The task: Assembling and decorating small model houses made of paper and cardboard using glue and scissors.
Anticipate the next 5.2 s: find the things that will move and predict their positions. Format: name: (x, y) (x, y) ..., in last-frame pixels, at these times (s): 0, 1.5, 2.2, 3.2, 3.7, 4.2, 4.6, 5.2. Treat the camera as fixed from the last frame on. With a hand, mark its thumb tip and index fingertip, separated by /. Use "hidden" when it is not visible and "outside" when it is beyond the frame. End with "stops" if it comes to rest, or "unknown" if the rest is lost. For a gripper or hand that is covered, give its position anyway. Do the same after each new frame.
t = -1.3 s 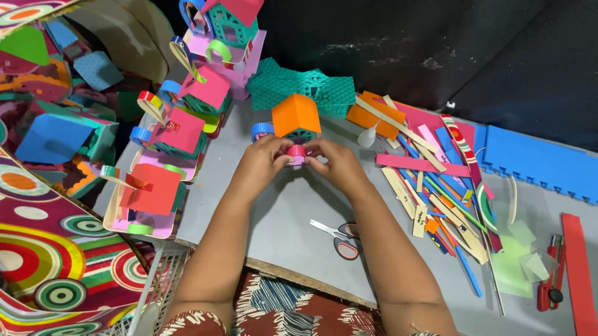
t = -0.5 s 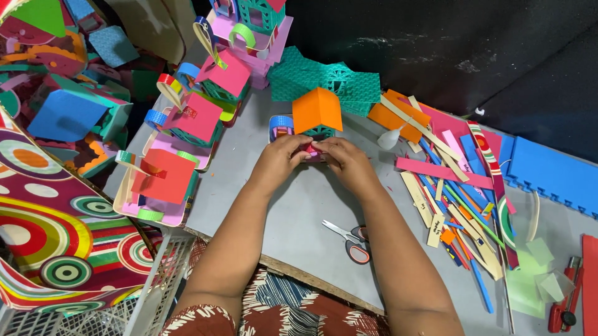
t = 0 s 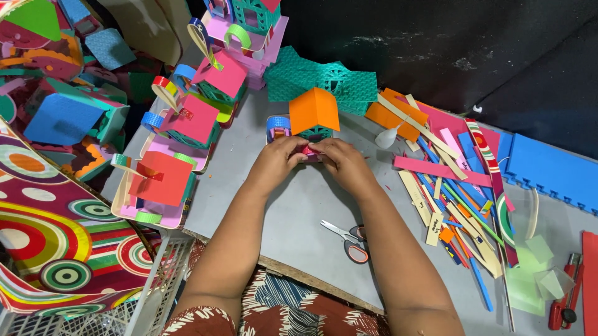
right hand: (321, 156)/(310, 145) (320, 160)/(316, 142) (318, 161)/(314, 143) (330, 161)/(319, 136) (317, 160)/(311, 146) (320, 156)/(317, 150) (319, 156)/(317, 147) (319, 157)/(323, 146)

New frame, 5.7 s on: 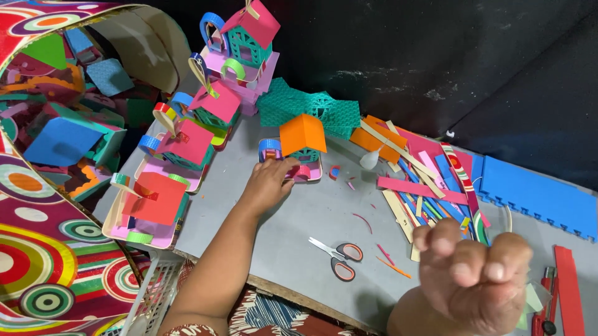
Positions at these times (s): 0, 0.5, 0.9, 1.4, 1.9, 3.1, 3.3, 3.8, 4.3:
left hand: (291, 184)/(295, 165) (292, 186)/(299, 165) (300, 188)/(312, 176) (292, 188)/(304, 172) (278, 187)/(279, 173) (294, 182)/(295, 169) (293, 188)/(296, 168) stops
right hand: (507, 290)/(496, 279) (363, 169)/(360, 160) (319, 187)/(317, 178) (316, 186)/(315, 178) (316, 185)/(315, 177) (306, 182)/(306, 171) (305, 184)/(306, 167) (308, 189)/(311, 175) (307, 189)/(310, 177)

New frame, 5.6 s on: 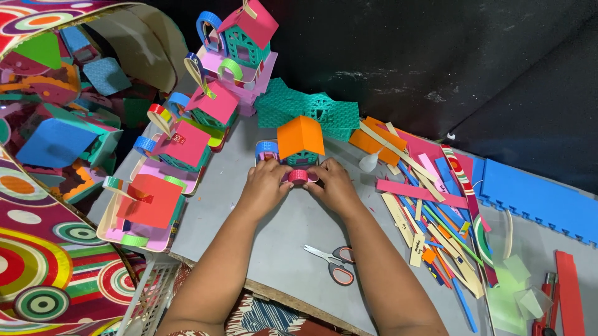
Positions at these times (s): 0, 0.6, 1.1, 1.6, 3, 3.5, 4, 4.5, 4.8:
model house with orange roof on pink base: (294, 150) (294, 150) (294, 150) (298, 152) (300, 137) (299, 139) (300, 143) (300, 135) (301, 132)
left hand: (288, 186)/(290, 171) (235, 163)/(237, 149) (248, 172)/(251, 165) (256, 156)/(250, 145) (269, 154)/(261, 131) (276, 168)/(251, 120) (268, 172)/(251, 117) (265, 166)/(254, 119) (261, 155)/(260, 128)
right hand: (307, 186)/(309, 173) (315, 186)/(313, 171) (317, 184)/(316, 179) (317, 182)/(316, 175) (320, 168)/(322, 155) (323, 170)/(326, 162) (324, 171)/(326, 166) (321, 170)/(327, 155) (322, 169)/(330, 149)

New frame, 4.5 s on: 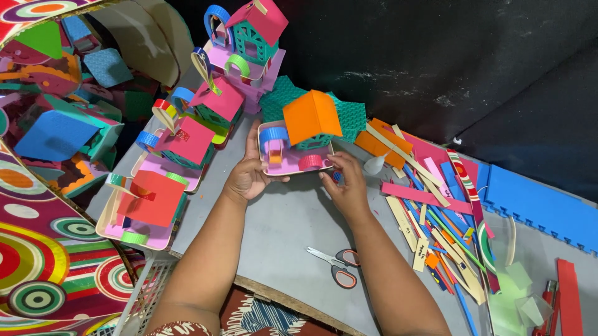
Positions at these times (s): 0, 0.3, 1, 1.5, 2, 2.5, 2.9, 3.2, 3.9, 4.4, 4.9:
model house with orange roof on pink base: (302, 136) (303, 134) (302, 135) (298, 136) (297, 145) (304, 152) (306, 156) (303, 142) (310, 133) (305, 142) (306, 137)
left hand: (265, 167)/(256, 119) (262, 155)/(262, 128) (263, 151)/(264, 130) (265, 163)/(251, 117) (265, 169)/(247, 117) (269, 174)/(256, 118) (267, 176)/(259, 121) (267, 162)/(260, 117) (267, 157)/(267, 126) (257, 160)/(259, 119) (268, 155)/(264, 124)
right hand: (322, 172)/(328, 157) (323, 171)/(331, 152) (323, 170)/(332, 148) (325, 171)/(330, 152) (324, 171)/(328, 155) (319, 177)/(321, 161) (318, 179)/(321, 160) (315, 178)/(321, 162) (322, 176)/(342, 149) (321, 176)/(335, 156) (317, 175)/(329, 152)

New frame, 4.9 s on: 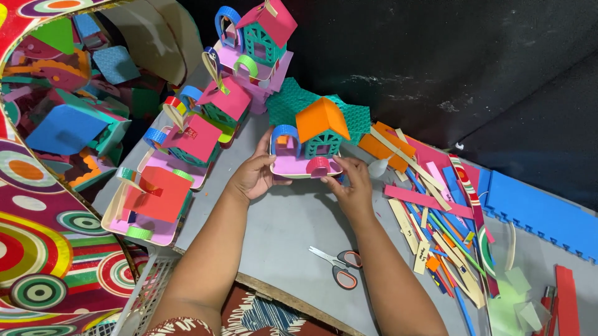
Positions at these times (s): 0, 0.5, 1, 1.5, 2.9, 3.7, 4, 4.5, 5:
model house with orange roof on pink base: (311, 140) (310, 138) (318, 146) (331, 166) (298, 215) stops
multicolored patterned strip: hidden hidden hidden hidden hidden (323, 182) (315, 161) (308, 160) (301, 161)
left hand: (274, 156)/(270, 126) (274, 156)/(269, 127) (274, 149)/(273, 135) (287, 155)/(291, 147) (263, 191)/(260, 151) (259, 192)/(256, 172) (281, 193)/(275, 184) (293, 197)/(293, 192) (298, 198)/(304, 192)
right hand: (321, 177)/(334, 155) (333, 169)/(340, 151) (399, 158)/(394, 148) (346, 186)/(349, 182) (423, 174)/(424, 168) (379, 211)/(375, 198) (357, 186)/(355, 176) (324, 183)/(323, 164) (311, 172)/(309, 160)

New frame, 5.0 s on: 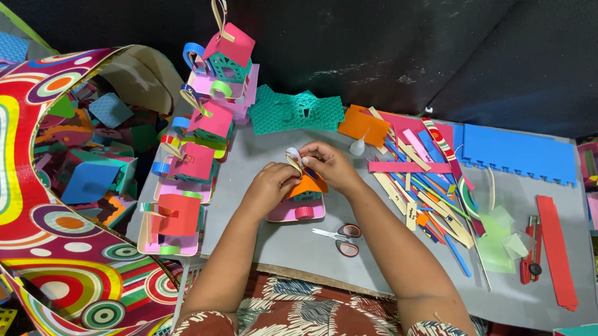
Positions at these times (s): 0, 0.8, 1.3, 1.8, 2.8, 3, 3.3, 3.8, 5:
multicolored patterned strip: (292, 153) (294, 153) (294, 160) (298, 160) (297, 159) (296, 160) (298, 162) (297, 164) (303, 159)
right hand: (302, 160)/(299, 151) (316, 180)/(311, 173) (314, 180)/(310, 175) (315, 180)/(311, 176) (317, 178)/(308, 175) (322, 176)/(309, 176) (320, 177)/(310, 176) (317, 180)/(311, 179) (302, 176)/(303, 167)

